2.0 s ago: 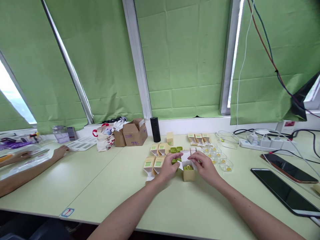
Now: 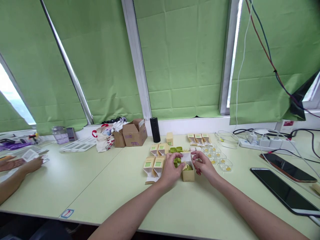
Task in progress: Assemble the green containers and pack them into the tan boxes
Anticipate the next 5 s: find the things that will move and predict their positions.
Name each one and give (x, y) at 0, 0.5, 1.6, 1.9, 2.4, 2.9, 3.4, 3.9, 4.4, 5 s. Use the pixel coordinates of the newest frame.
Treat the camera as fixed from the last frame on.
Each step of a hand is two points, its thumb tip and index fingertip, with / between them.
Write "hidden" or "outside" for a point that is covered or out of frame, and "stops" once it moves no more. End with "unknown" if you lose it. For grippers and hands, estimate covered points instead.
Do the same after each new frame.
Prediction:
left hand: (184, 163)/(182, 158) (184, 163)/(181, 157) (183, 164)/(185, 163) (182, 164)/(184, 162) (187, 168)/(187, 167) (185, 170)/(187, 170) (184, 172)/(186, 171) (186, 170)/(186, 172) (178, 165)/(185, 161) (180, 165)/(186, 162)
right hand: (192, 162)/(192, 155) (188, 163)/(189, 157) (192, 160)/(191, 159) (190, 163)/(192, 164) (190, 166)/(192, 167) (193, 170)/(193, 171) (193, 170)/(194, 174) (194, 171)/(194, 174) (198, 166)/(194, 161) (199, 163)/(193, 157)

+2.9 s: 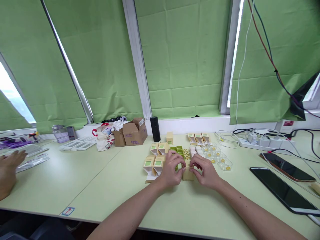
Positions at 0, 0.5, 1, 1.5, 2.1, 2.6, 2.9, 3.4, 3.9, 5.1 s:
small tan box: (188, 173) (188, 172) (188, 172) (190, 169) (190, 169) (191, 169) (192, 168) (191, 164) (179, 138) (176, 138)
left hand: (185, 169)/(187, 169) (184, 171)/(186, 170) (185, 169)/(186, 171) (178, 164)/(185, 160) (179, 164)/(186, 161) (186, 167)/(190, 160) (192, 170)/(193, 162) (191, 162)/(192, 153) (179, 139)/(180, 132) (185, 147)/(183, 139)
right hand: (192, 169)/(192, 170) (193, 170)/(194, 173) (193, 170)/(194, 173) (198, 165)/(193, 160) (199, 162)/(192, 157) (201, 167)/(199, 167) (200, 171)/(200, 172) (200, 172)/(200, 174) (198, 171)/(199, 173) (195, 171)/(198, 172)

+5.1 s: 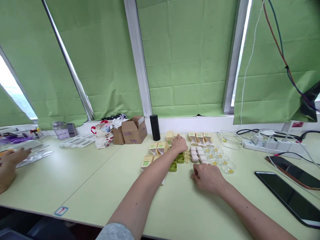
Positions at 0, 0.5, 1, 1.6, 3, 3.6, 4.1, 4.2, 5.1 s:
green container shell: (173, 167) (173, 167) (173, 167) (173, 167) (182, 168) (184, 162) (186, 162) (186, 162) (184, 159)
left hand: (185, 148)/(183, 139) (186, 144)/(183, 137) (187, 144)/(184, 137) (168, 144)/(172, 145) (178, 174)/(180, 178) (179, 167)/(182, 161) (179, 165)/(184, 159) (179, 165)/(184, 159) (181, 162)/(181, 158)
right hand: (195, 174)/(198, 176) (195, 175)/(197, 175) (195, 175)/(198, 175) (194, 174)/(196, 176) (188, 176)/(184, 165) (189, 166)/(188, 157) (190, 166)/(189, 157) (190, 166)/(189, 156) (189, 166)/(188, 154)

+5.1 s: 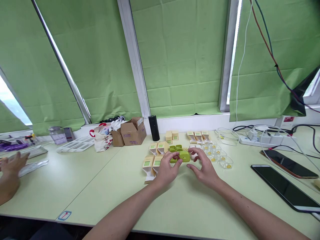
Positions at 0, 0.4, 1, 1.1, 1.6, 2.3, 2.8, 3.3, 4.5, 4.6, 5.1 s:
left hand: (182, 159)/(181, 155) (182, 159)/(183, 158) (180, 164)/(188, 154) (180, 165)/(190, 157) (179, 161)/(179, 151) (180, 161)/(177, 150) (181, 161)/(177, 150) (183, 162)/(178, 151) (184, 165)/(182, 154) (184, 166)/(182, 154) (184, 167)/(185, 156)
right hand: (189, 163)/(188, 151) (188, 162)/(187, 153) (187, 162)/(185, 154) (187, 162)/(185, 155) (191, 162)/(186, 158) (193, 168)/(186, 166) (193, 160)/(189, 162) (191, 156)/(189, 155) (188, 159)/(189, 156) (188, 159)/(189, 158) (190, 161)/(185, 160)

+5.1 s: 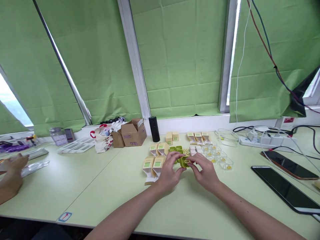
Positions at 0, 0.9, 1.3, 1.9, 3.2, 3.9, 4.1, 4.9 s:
left hand: (184, 168)/(186, 157) (184, 170)/(186, 158) (184, 170)/(186, 158) (183, 167)/(185, 156) (186, 158)/(185, 161) stops
right hand: (190, 162)/(185, 161) (190, 161)/(186, 164) (189, 162)/(186, 166) (192, 164)/(185, 160) (192, 162)/(188, 153) stops

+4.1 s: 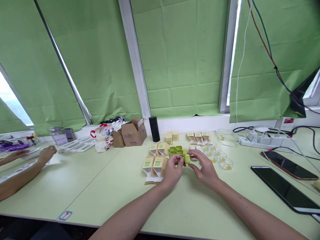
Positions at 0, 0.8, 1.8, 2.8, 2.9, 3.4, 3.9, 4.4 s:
left hand: (186, 157)/(184, 161) (185, 156)/(183, 160) (184, 163)/(183, 153) (184, 164)/(185, 153) (184, 164)/(185, 154) (184, 163)/(184, 153) stops

